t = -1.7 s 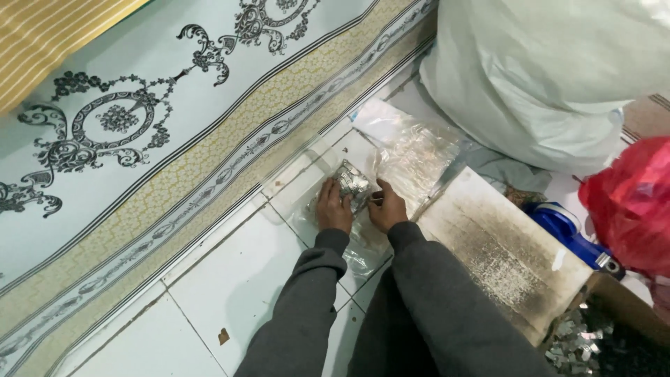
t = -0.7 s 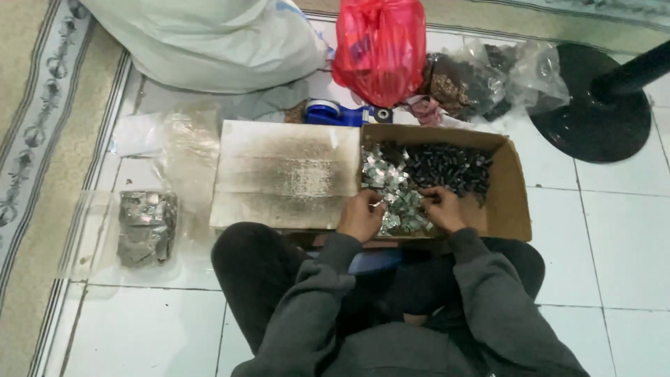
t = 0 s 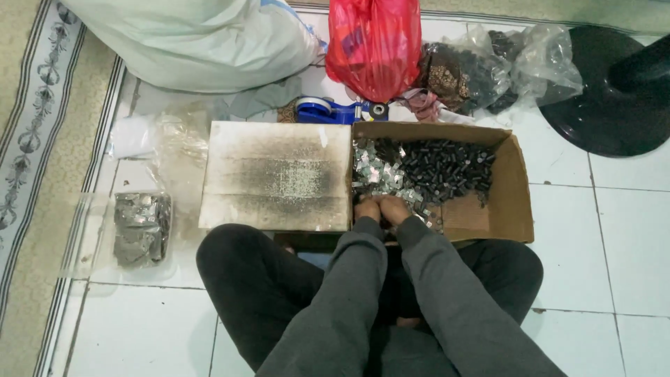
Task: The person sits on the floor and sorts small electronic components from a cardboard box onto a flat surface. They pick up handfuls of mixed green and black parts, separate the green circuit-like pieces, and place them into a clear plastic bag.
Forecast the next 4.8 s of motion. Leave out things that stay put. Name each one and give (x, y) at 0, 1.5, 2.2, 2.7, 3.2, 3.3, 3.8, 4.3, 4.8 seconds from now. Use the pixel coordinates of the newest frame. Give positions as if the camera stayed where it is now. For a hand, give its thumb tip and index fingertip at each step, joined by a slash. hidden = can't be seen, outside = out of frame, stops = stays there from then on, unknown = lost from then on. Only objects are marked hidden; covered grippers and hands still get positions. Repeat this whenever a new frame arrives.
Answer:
heap of small silver-green metal pieces: (385, 207) (385, 192) (285, 173) (274, 176) (279, 174) stops
left hand: (373, 199)/(369, 204) (364, 179)/(382, 180) (275, 153)/(284, 152) (268, 199)/(264, 145) (283, 179)/(283, 164) (280, 180)/(284, 165) (325, 181)/(331, 166) (363, 181)/(371, 192) (355, 191)/(360, 198)
right hand: (376, 199)/(375, 196) (383, 188)/(380, 184) (295, 160)/(290, 163) (288, 204)/(280, 145) (288, 181)/(284, 167) (286, 179)/(281, 166) (365, 172)/(365, 164) (363, 191)/(363, 169) (382, 192)/(382, 183)

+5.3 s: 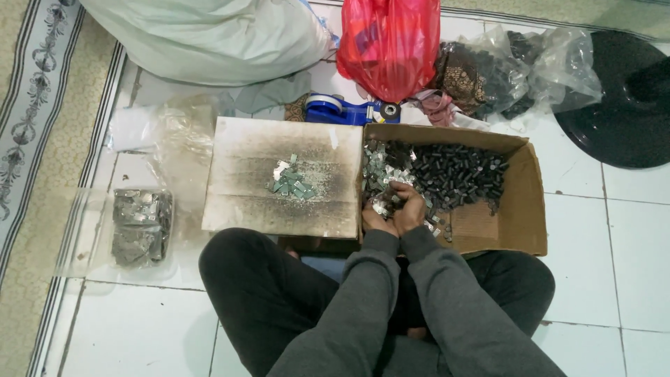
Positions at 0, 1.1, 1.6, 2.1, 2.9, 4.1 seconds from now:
handful of small silver-green metal pieces: (385, 205) (397, 194) (356, 172) (300, 166) hidden hidden
left hand: (371, 197)/(370, 206) (374, 192)/(375, 187) (330, 164)/(339, 161) (277, 139)/(290, 143) (283, 180)/(282, 150) (390, 185)/(390, 193)
right hand: (405, 193)/(396, 183) (432, 189)/(415, 176) (385, 164)/(369, 153) (333, 169)/(322, 157) (278, 188)/(277, 158) (368, 201)/(366, 172)

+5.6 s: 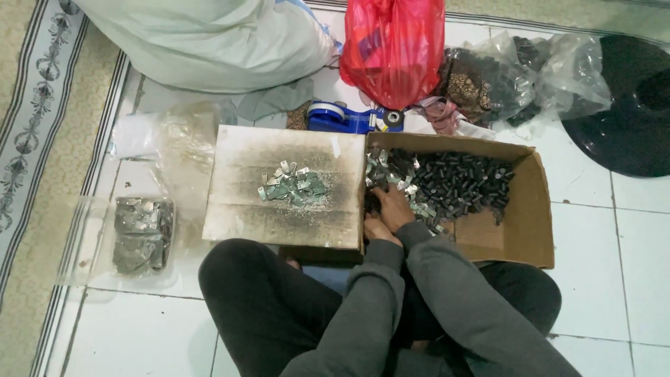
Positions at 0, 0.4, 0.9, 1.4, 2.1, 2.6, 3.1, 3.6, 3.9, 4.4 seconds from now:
heap of small silver-green metal pieces: (294, 185) (294, 185) (294, 185) (294, 185) (294, 185) (294, 185) (310, 179) (287, 176) (292, 173) (284, 183)
handful of small silver-green metal pieces: hidden (384, 215) (399, 204) (402, 201) (388, 187) (306, 170) hidden hidden hidden hidden
left hand: (362, 243)/(354, 227) (350, 220)/(351, 204) (379, 191)/(385, 184) (377, 192)/(381, 187) (361, 180)/(367, 174) (287, 159)/(296, 154) (279, 171)/(273, 153) (279, 209)/(255, 138) (285, 190)/(278, 141) (281, 180)/(280, 154)
right hand: (373, 214)/(373, 191) (386, 210)/(379, 196) (427, 192)/(415, 190) (429, 193)/(414, 189) (408, 181)/(402, 178) (323, 163)/(316, 146) (313, 196)/(321, 163) (284, 210)/(281, 143) (282, 195)/(274, 148) (281, 171)/(279, 163)

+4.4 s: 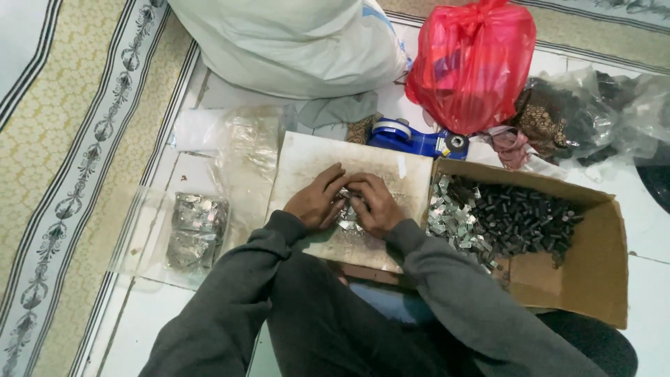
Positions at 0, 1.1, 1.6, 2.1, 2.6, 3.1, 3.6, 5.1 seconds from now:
heap of small silver-green metal pieces: (348, 207) (371, 219) (371, 219) (371, 219) (371, 219) (371, 219) (354, 213) (352, 201)
handful of small silver-green metal pieces: hidden hidden (450, 239) (462, 230) (423, 208) (376, 194) hidden hidden
left hand: (344, 204)/(348, 177) (488, 231)/(472, 230) (421, 209)/(418, 206) (378, 212)/(381, 207) (396, 191)/(401, 183) (361, 179)/(361, 171) (328, 233)/(331, 179) (446, 229)/(427, 232)
right hand: (352, 198)/(349, 189) (424, 228)/(428, 212) (458, 231)/(456, 214) (488, 224)/(481, 218) (441, 208)/(432, 190) (412, 215)/(405, 176) (343, 244)/(365, 180) (438, 221)/(439, 210)

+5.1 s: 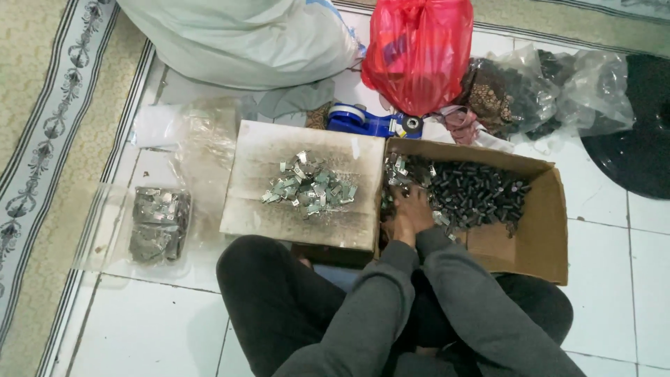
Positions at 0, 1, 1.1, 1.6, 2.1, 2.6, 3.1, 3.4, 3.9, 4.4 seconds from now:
left hand: (400, 206)/(386, 211) (392, 196)/(390, 194) (390, 198)/(392, 190) (388, 198)/(396, 193) (393, 200)/(401, 196) (397, 200)/(407, 197) (396, 199)/(404, 198) (386, 201)/(388, 206) (402, 193)/(408, 199) (395, 189)/(397, 186)
right hand: (399, 201)/(399, 191) (432, 195)/(424, 193) (432, 200)/(424, 197) (439, 201)/(429, 202) (445, 202)/(436, 192) (444, 203)/(438, 195) (436, 199)/(434, 190) (418, 186)/(417, 175) (422, 209)/(421, 196) (422, 191)/(414, 187)

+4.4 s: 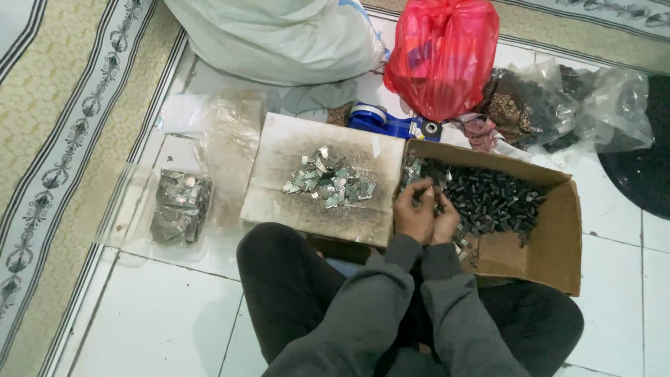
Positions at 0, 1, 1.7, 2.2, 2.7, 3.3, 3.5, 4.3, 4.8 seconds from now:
heap of small silver-green metal pieces: (330, 178) (335, 179) (332, 175) (343, 184) (333, 185) (334, 186) (340, 182) (329, 175) (329, 175)
left hand: (415, 187)/(417, 185) (310, 225)/(310, 139) (323, 175)/(326, 153) (332, 204)/(330, 150) (339, 203)/(333, 138) (333, 214)/(331, 145) (336, 216)/(332, 143) (442, 202)/(423, 202) (401, 200)/(410, 202)
right hand: (439, 193)/(431, 188) (328, 222)/(350, 162) (321, 181)/(328, 166) (327, 214)/(349, 170) (312, 200)/(328, 154) (321, 194)/(325, 163) (331, 207)/(341, 154) (419, 208)/(420, 186) (412, 210)/(417, 198)

